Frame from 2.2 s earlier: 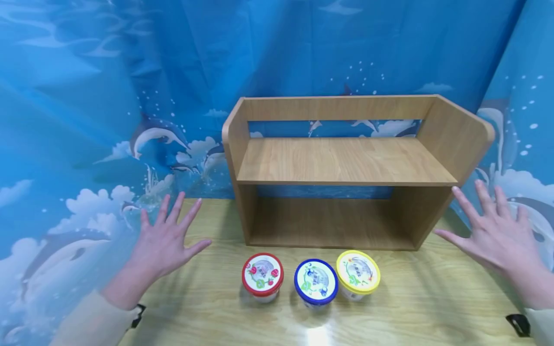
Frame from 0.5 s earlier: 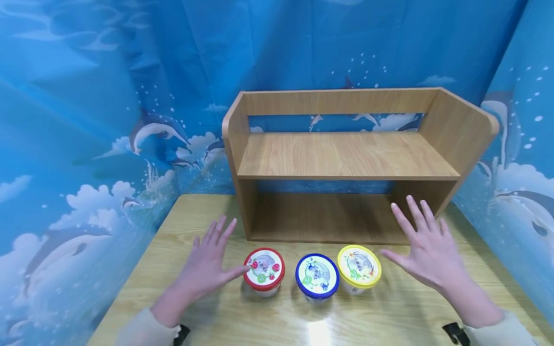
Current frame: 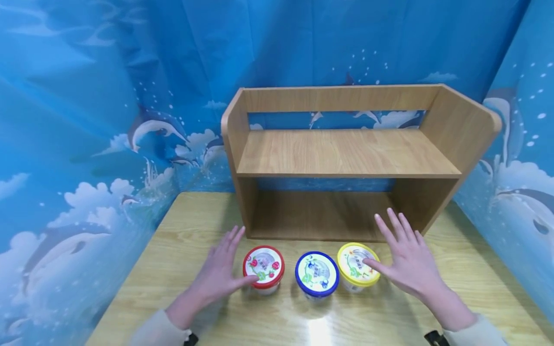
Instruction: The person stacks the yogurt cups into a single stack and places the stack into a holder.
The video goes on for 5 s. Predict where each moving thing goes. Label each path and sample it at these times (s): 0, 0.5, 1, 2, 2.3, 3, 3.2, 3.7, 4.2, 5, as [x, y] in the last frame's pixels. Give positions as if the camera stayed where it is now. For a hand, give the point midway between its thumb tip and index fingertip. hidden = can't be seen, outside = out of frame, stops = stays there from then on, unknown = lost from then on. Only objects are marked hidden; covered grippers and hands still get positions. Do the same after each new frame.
yogurt cup with yellow lid: [358, 267] [358, 267] [358, 267] [358, 267] [358, 267] [359, 267] [359, 267] [367, 256] [368, 239] [331, 232]
left hand: [250, 253] [253, 258] [254, 266] [257, 268] stops
right hand: [369, 239] [361, 249] [361, 255] [362, 264] [363, 267] [363, 267] [364, 267] [372, 256] [375, 238] [338, 231]

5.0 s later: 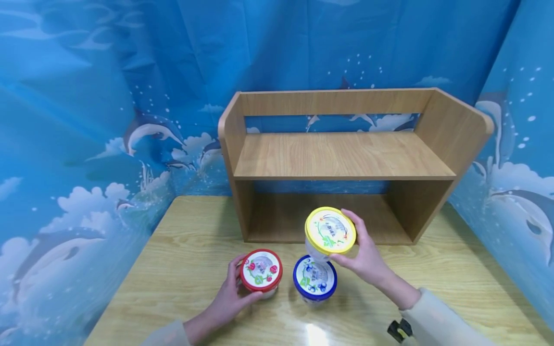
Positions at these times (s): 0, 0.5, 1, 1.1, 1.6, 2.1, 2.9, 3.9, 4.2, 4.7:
yogurt cup with red lid: [261, 274] [261, 274] [260, 276] [261, 277] [260, 281] [260, 284] stops
yogurt cup with yellow lid: [329, 235] [302, 237] [282, 242] [279, 244] [268, 251] [263, 254] stops
right hand: [335, 233] [307, 234] [287, 240] [284, 241] [273, 248] [267, 250] [272, 246] [317, 248] [320, 259] [321, 275]

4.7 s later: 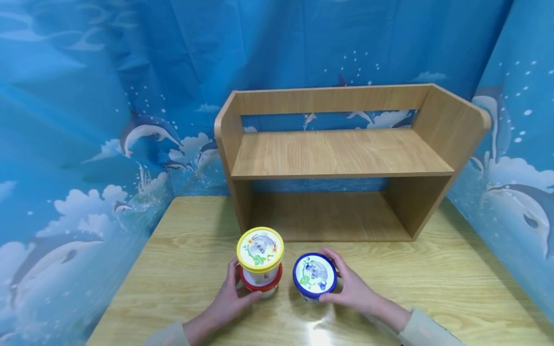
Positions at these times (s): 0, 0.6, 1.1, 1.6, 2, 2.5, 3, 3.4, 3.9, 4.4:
yogurt cup with blue lid: [315, 277] [315, 277] [317, 272] [327, 249] [330, 230] [322, 216] [306, 205] [291, 203] [270, 218] [261, 226]
right hand: [320, 273] [318, 276] [321, 271] [331, 247] [334, 228] [326, 214] [311, 200] [297, 196] [275, 210] [265, 220]

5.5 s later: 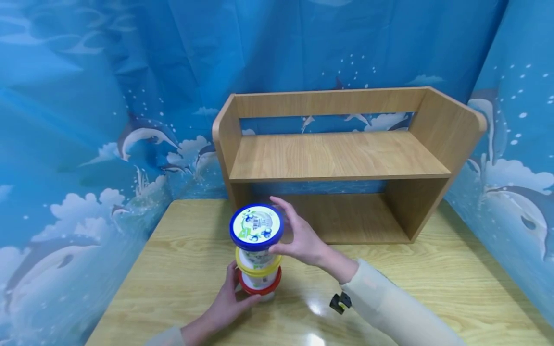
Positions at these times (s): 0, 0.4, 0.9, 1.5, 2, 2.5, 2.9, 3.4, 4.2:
yogurt cup with red lid: [261, 290] [261, 290] [261, 290] [261, 290] [261, 291] [261, 290] [260, 290] [261, 290] [276, 263]
yogurt cup with yellow lid: [259, 273] [259, 273] [259, 273] [259, 273] [259, 273] [259, 273] [259, 273] [260, 275] [278, 250]
yogurt cup with blue lid: [257, 234] [257, 234] [257, 234] [257, 234] [257, 234] [257, 234] [257, 234] [259, 233] [277, 200]
left hand: [252, 276] [252, 276] [252, 276] [253, 277] [252, 276] [252, 277] [252, 277] [254, 277] [268, 248]
right hand: [268, 220] [296, 211] [357, 182] [421, 147] [476, 125] stops

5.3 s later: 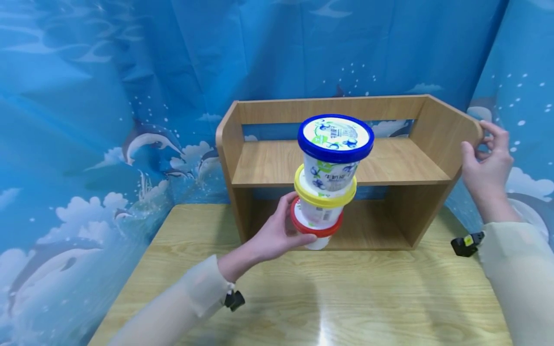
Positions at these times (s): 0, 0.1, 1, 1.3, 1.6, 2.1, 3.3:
yogurt cup with red lid: [318, 232] [322, 228] [343, 190] [339, 179] [329, 168] [327, 162] [327, 153]
yogurt cup with yellow lid: [323, 204] [328, 199] [353, 155] [347, 140] [335, 130] [333, 125] [333, 116]
yogurt cup with blue lid: [334, 152] [339, 145] [370, 94] [360, 79] [343, 76] [342, 74] [342, 69]
left hand: [310, 213] [314, 209] [334, 172] [331, 161] [322, 152] [320, 146] [319, 137]

